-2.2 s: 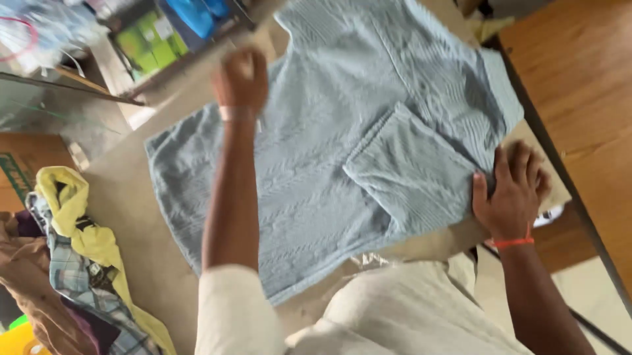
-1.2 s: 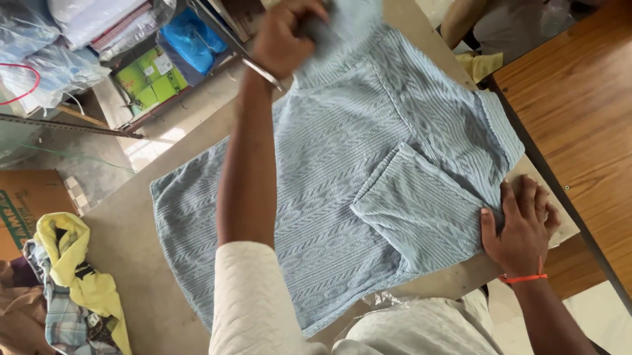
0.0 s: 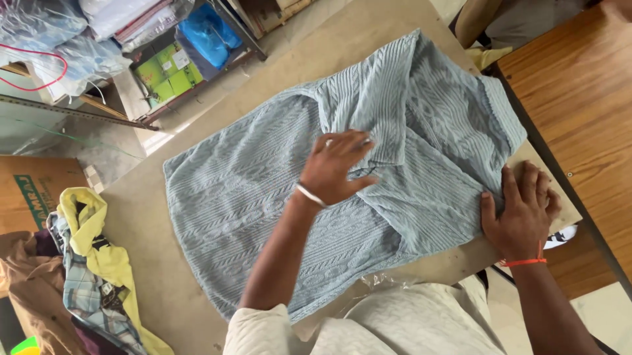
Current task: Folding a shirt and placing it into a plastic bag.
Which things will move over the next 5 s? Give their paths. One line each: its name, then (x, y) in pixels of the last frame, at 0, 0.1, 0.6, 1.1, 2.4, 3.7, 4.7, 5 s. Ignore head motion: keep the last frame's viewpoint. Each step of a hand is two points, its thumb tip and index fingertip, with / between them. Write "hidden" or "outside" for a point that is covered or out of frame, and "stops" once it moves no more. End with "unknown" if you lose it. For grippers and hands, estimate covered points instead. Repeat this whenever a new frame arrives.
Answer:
light blue cable-knit shirt: (341, 182) (337, 178) (338, 179) (338, 182) (349, 181) (346, 194) (354, 175) (348, 165)
left hand: (374, 187)/(375, 145) (389, 180)/(388, 143) (393, 188)/(397, 162) (403, 158)/(389, 116) (273, 333)/(264, 320) (238, 347)/(231, 341) (199, 234)/(203, 226) (193, 189)/(185, 173)
right hand: (486, 196)/(507, 172) (487, 195)/(507, 172) (487, 195)/(507, 170) (484, 196)/(505, 170) (502, 246)/(488, 225) (526, 252)/(520, 248) (488, 150)/(490, 132) (470, 111)/(484, 103)

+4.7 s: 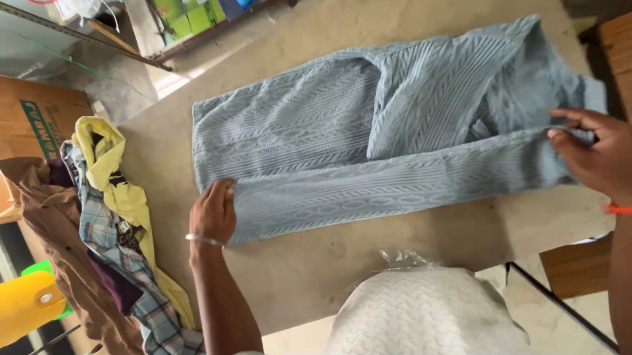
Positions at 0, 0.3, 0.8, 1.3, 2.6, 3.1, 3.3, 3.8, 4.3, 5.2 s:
light blue cable-knit shirt: (390, 148) (384, 137) (396, 147) (393, 139) (397, 169) (397, 184) (397, 185) (395, 184) (395, 181) (441, 160)
left hand: (228, 188)/(232, 181) (225, 140)/(218, 122) (227, 102)/(226, 92) (208, 110)/(212, 109) (261, 229)/(252, 219) (250, 247)/(211, 258) (244, 249)/(207, 265) (240, 247)/(225, 259) (242, 245)/(225, 250) (381, 208)/(358, 176)
right hand: (551, 135)/(557, 115) (536, 90)/(552, 83) (504, 56)/(515, 31) (526, 52)/(524, 41) (462, 139)/(477, 104) (456, 170)/(472, 137) (456, 170)/(473, 138) (456, 168)/(472, 139) (455, 168)/(471, 139) (453, 164)/(467, 131)

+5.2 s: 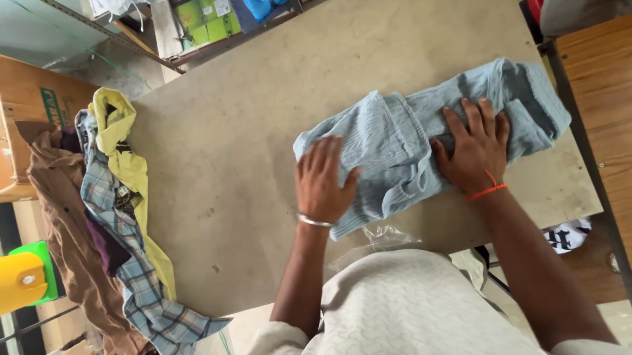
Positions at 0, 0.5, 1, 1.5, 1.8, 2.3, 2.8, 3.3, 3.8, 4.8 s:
light blue cable-knit shirt: (425, 143) (382, 94) (385, 113) (387, 108) (391, 107) (389, 107) (387, 111) (385, 114) (388, 114) (385, 148)
left hand: (362, 173)/(343, 139) (343, 177)/(313, 151) (353, 183)/(323, 166) (349, 157)/(320, 138) (345, 148)/(330, 135) (343, 136)/(327, 120) (338, 219)/(332, 188) (335, 226)/(338, 211) (329, 219)/(330, 213) (334, 115)/(322, 100)
right hand: (432, 141)/(446, 111) (410, 77)/(428, 41) (395, 165)/(422, 120) (436, 133)/(435, 137) (441, 132)/(440, 132) (443, 136)/(447, 115) (431, 227)/(427, 197) (438, 228)/(428, 213) (447, 232)/(442, 217) (440, 107)/(438, 98)

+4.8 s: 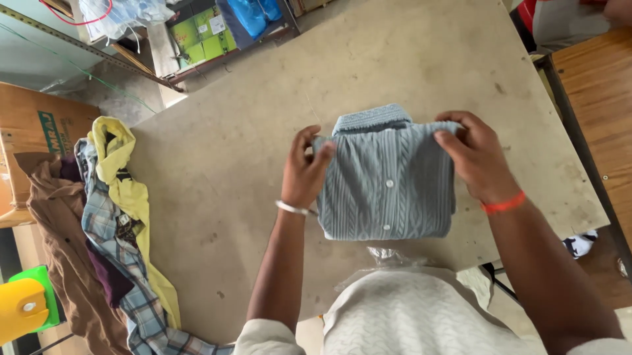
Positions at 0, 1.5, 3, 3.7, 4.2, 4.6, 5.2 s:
light blue cable-knit shirt: (385, 177) (413, 147) (369, 184) (369, 173) (369, 164) (370, 174) (370, 174)
left hand: (333, 147)/(320, 132) (339, 176)/(344, 144) (339, 206)/(318, 190) (328, 172)/(305, 150) (372, 172)/(347, 141) (373, 173)/(347, 142) (370, 175)/(343, 146)
right hand: (439, 136)/(436, 126) (468, 164)/(481, 144) (410, 170)/(421, 143) (409, 170)/(426, 140) (374, 180)/(382, 141) (417, 267)/(417, 238) (422, 258)/(419, 248)

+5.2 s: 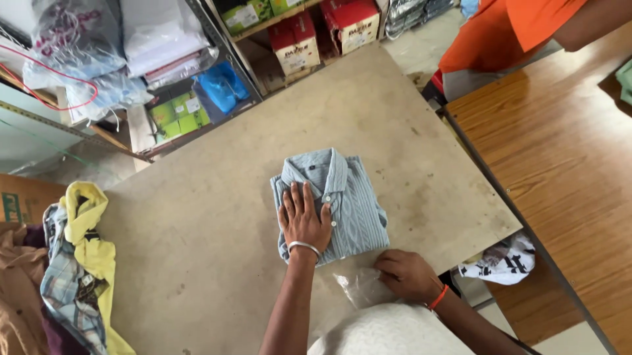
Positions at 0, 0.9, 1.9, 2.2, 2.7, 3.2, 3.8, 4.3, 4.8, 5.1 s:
clear plastic bag: (360, 287) (370, 270) (371, 272) (370, 278) (411, 305) (453, 284) (458, 172) (421, 127) (409, 134) (395, 140)
left hand: (328, 205)/(303, 182) (328, 202)/(300, 181) (326, 199)/(297, 182) (326, 199)/(297, 181) (327, 201)/(297, 183) (326, 205)/(296, 187) (330, 204)/(302, 186) (328, 201)/(294, 181) (326, 199)/(291, 180) (309, 214)/(284, 190)
right hand: (382, 278)/(378, 269) (393, 260)/(389, 250) (397, 259)/(389, 253) (400, 257)/(389, 254) (464, 262)/(455, 253) (521, 266)/(514, 250) (544, 159)/(538, 144) (509, 142)/(502, 133) (486, 148)/(490, 155) (481, 143)/(493, 154)

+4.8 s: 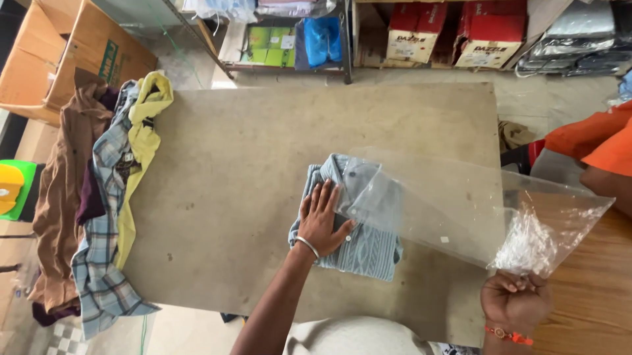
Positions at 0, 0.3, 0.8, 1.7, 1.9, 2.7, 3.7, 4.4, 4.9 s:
light blue cable-knit shirt: (351, 219) (351, 219) (351, 219) (351, 219) (351, 219) (374, 231) (466, 260) (459, 261) (421, 236)
clear plastic bag: (469, 212) (452, 210) (411, 166) (313, 203) (289, 205) (287, 208) (300, 203) (295, 196) (281, 201)
left hand: (352, 221)/(333, 183) (330, 230)/(322, 196) (275, 241)/(280, 235) (290, 266)/(275, 229) (295, 257)/(274, 222) (310, 262)/(310, 220) (347, 242)/(343, 212) (336, 239)/(345, 229) (323, 234)/(330, 217)
right hand: (533, 273)/(533, 283) (532, 268)/(536, 286) (448, 271)/(454, 225) (374, 254)/(384, 217) (378, 239)/(389, 209) (399, 243)/(401, 227) (493, 287)/(514, 262) (484, 286)/(507, 256) (450, 264)/(464, 236)

